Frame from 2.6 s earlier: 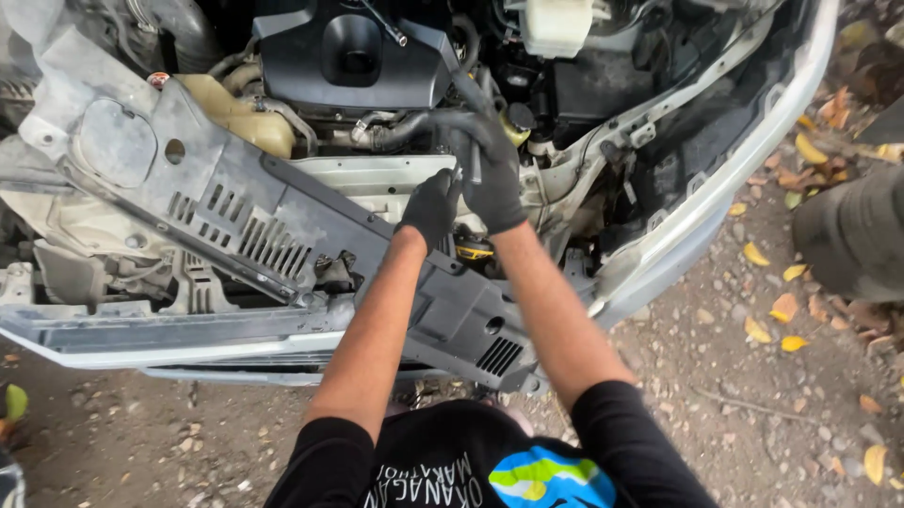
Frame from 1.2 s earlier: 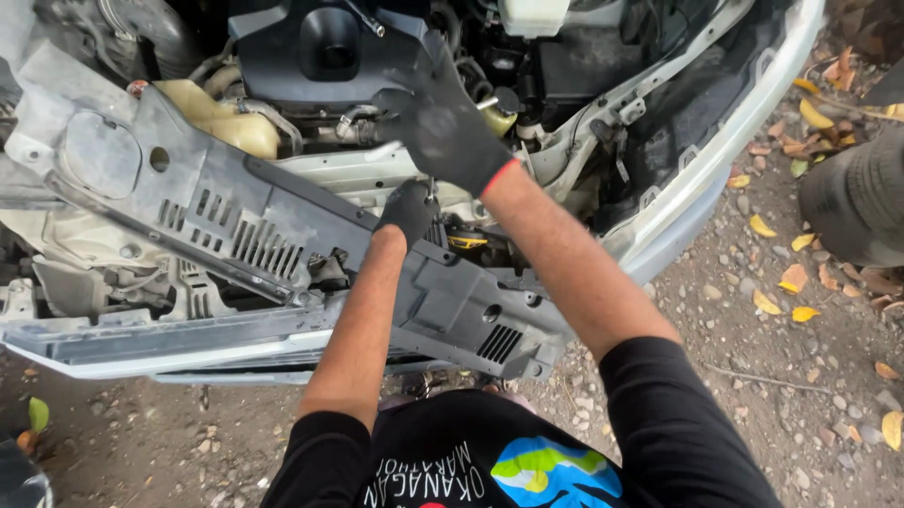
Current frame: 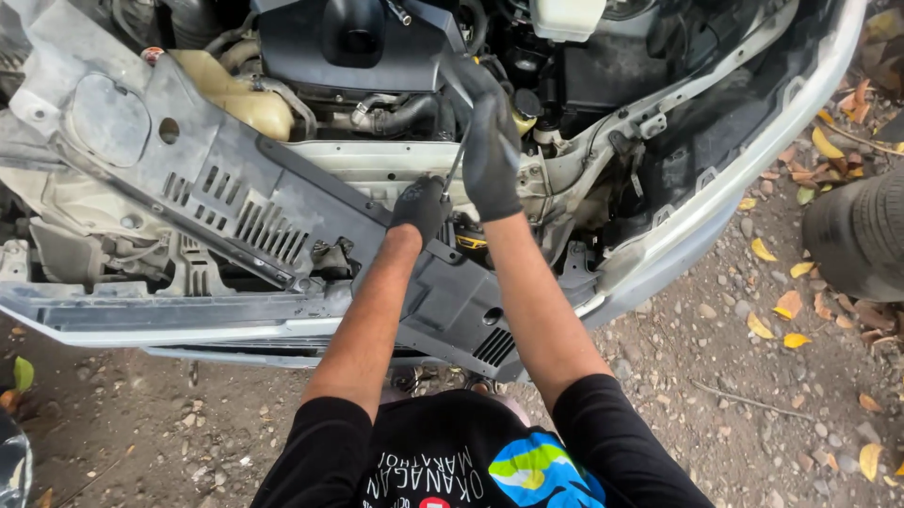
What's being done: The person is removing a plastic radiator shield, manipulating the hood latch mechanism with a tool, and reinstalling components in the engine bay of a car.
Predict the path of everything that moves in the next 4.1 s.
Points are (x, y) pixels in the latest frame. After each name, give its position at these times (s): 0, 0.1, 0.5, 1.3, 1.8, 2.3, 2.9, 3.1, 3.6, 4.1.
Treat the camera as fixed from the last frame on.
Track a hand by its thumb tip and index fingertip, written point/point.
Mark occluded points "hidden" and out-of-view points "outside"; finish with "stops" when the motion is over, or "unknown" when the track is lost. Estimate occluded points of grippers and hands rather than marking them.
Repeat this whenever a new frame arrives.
metal T-handle socket wrench: (460, 148) (466, 135) (494, 193) (619, 333) (597, 367) (595, 343) (608, 351) (615, 353) (621, 367) (616, 310)
left hand: (448, 202)/(442, 190) (449, 202)/(439, 189) (449, 196)/(445, 188) (448, 211)/(449, 205) (445, 215)/(439, 210) (459, 222)/(468, 209) (450, 213)/(448, 204) (454, 208)/(450, 206) (457, 212)/(452, 207) (448, 214)/(447, 211)
right hand: (485, 103)/(472, 63) (499, 93)/(465, 67) (456, 191)/(442, 207) (636, 308)/(598, 299) (611, 340)/(581, 334) (609, 309)/(576, 309) (637, 317)/(605, 309) (643, 314)/(610, 305) (654, 331)/(619, 319) (645, 258)/(602, 257)

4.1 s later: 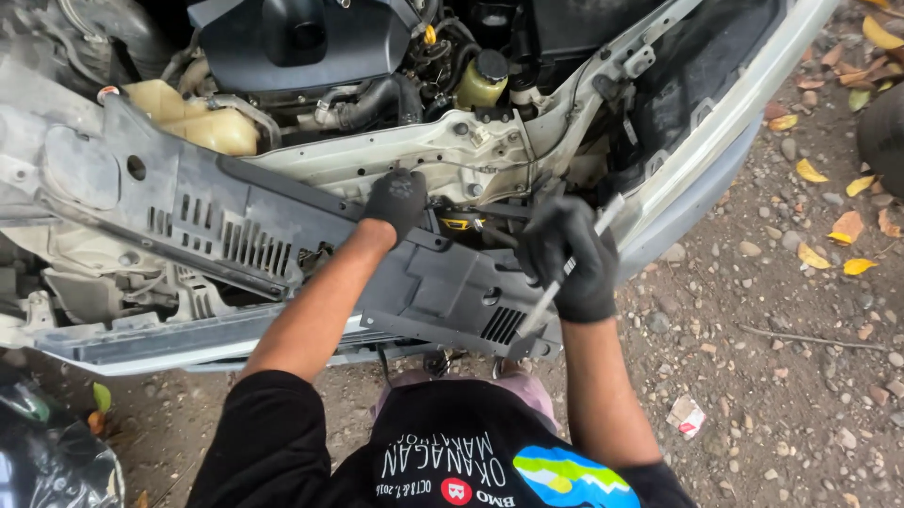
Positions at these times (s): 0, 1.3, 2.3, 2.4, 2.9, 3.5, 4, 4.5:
metal T-handle socket wrench: (559, 268) (452, 216) (385, 182) (403, 171) (399, 170) (465, 144) (681, 295) (693, 346)
left hand: (414, 192)/(414, 189) (419, 196)/(421, 189) (424, 182)/(422, 166) (421, 177)/(421, 170) (428, 196)/(416, 189) (409, 182)/(406, 179) outside outside
right hand: (584, 206)/(536, 214) (429, 176)/(404, 190) (296, 157)/(288, 126) (314, 150)/(308, 128) (363, 182)/(361, 176) (486, 109)/(471, 76) (736, 255)/(721, 241) (766, 306)/(739, 297)

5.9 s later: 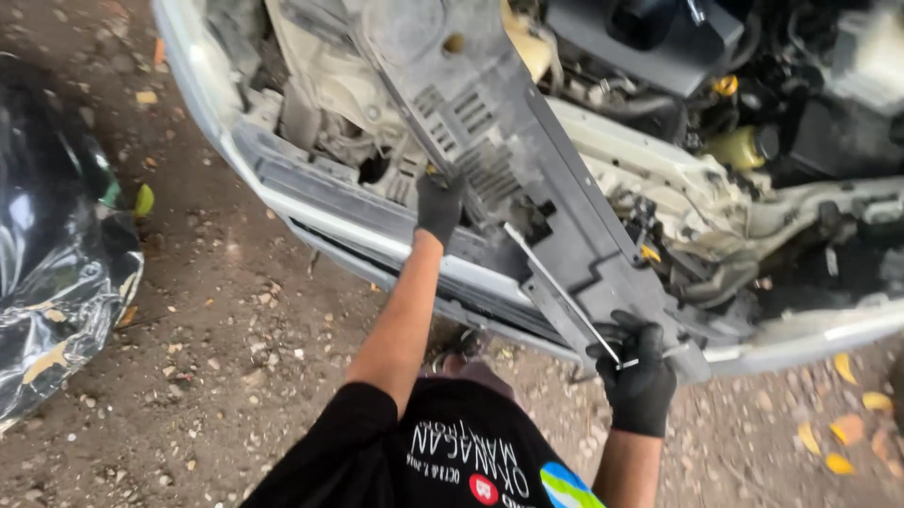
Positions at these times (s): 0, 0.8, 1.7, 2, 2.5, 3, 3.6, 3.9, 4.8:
metal T-handle socket wrench: (576, 310) (639, 264) (532, 104) (491, 52) (422, 21) (393, 24) outside (443, 77) (486, 119)
gray plastic radiator shield: (516, 162) (470, 183) (466, 174) (462, 158) (450, 164) (417, 172) (421, 178) (443, 196) (455, 183)
left hand: (465, 175)/(455, 170) (423, 207)/(430, 207) (427, 232)/(442, 234) (405, 79)/(391, 49) (404, 117)/(398, 91) (366, 163)/(353, 187) (368, 161)/(355, 183) (392, 145)/(385, 119) (402, 153)/(423, 128)
right hand: (660, 327)/(615, 316) (735, 290)/(685, 280) (575, 105)/(563, 105) (514, 47)/(506, 40) (409, 22)/(418, 23) (390, 31)/(392, 20) (414, 8)/(419, 1) (436, 74)/(446, 83) (513, 121)/(514, 105)

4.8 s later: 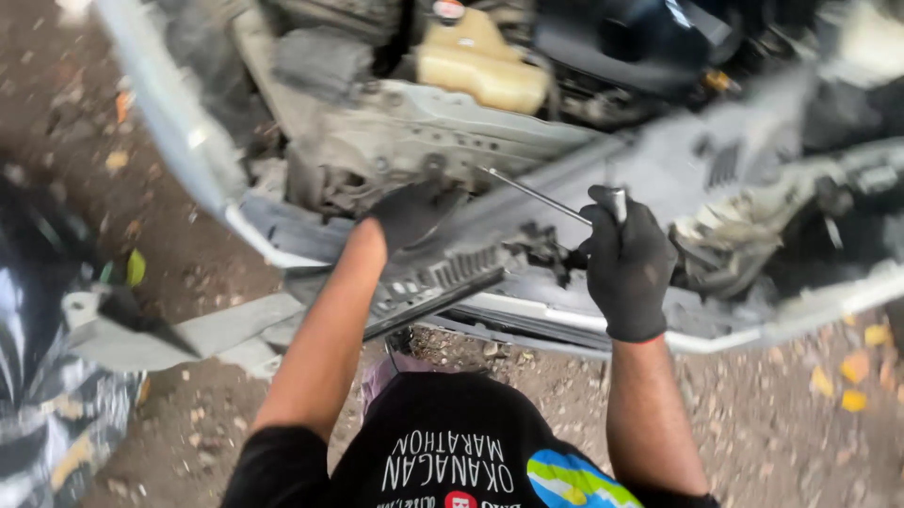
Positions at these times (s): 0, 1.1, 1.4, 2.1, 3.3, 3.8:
metal T-handle socket wrench: (568, 210) (725, 455) (713, 454) (656, 395) outside (890, 309)
gray plastic radiator shield: (494, 237) (519, 224) (509, 221) (499, 226) (538, 234) (538, 234)
left hand: (444, 220)/(461, 192) (542, 181)/(525, 154) (534, 178)/(507, 164) (539, 175)/(516, 161) (779, 334)/(780, 312) (805, 319)/(795, 304)
right hand: (599, 212)/(596, 195) (764, 474)/(756, 458) (748, 471)/(743, 456) (696, 415)/(692, 398) outside outside

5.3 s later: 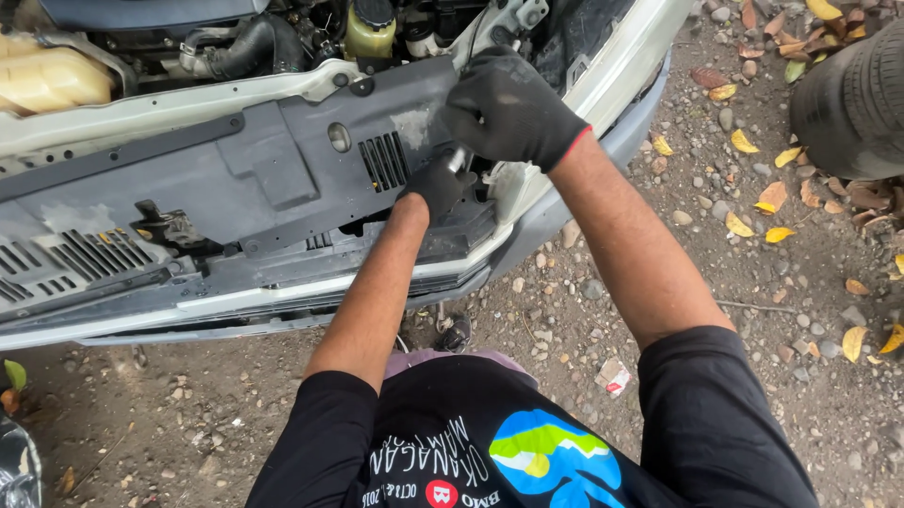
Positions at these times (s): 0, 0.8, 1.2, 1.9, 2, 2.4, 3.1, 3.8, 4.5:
metal T-handle socket wrench: (469, 138) (472, 135) (475, 130) (472, 150) (459, 135) (470, 137) (472, 155) (472, 174) (482, 162)
left hand: (470, 177)/(464, 167) (476, 181)/(471, 170) (479, 173)/(471, 169) (467, 181)/(474, 161) (468, 175)/(470, 156) (466, 165)/(473, 156) (485, 184)/(473, 163) (470, 196)/(460, 153) (470, 195)/(468, 162)
right hand: (450, 116)/(471, 123) (456, 112)/(464, 132) (465, 134)/(452, 84) (458, 114)/(448, 99) (438, 143)/(429, 105) (447, 155)/(435, 151) (486, 157)/(466, 153) (489, 117)/(443, 137) (464, 150)/(444, 112)

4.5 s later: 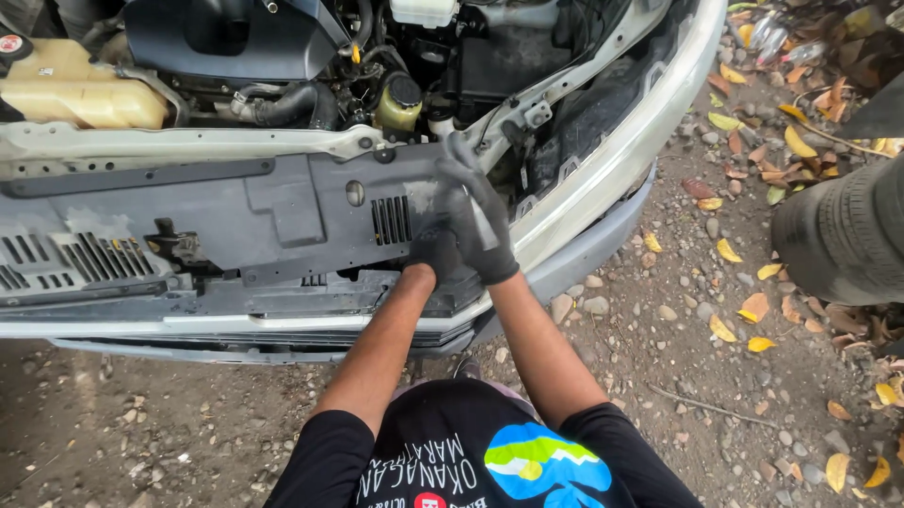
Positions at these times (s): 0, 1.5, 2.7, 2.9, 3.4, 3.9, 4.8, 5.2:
metal T-handle socket wrench: (473, 212) (466, 234) (619, 266) (625, 274) (612, 273) (613, 267) (567, 217) (566, 220)
left hand: (461, 241)/(464, 212) (462, 242)/(462, 229) (461, 246)/(463, 244) stops
right hand: (454, 194)/(442, 162) (430, 220)/(425, 210) (666, 246)/(633, 234) (670, 253)/(636, 240) (647, 250)/(613, 239) (623, 252)/(597, 244) (505, 208)/(506, 199) (505, 208)/(505, 198)

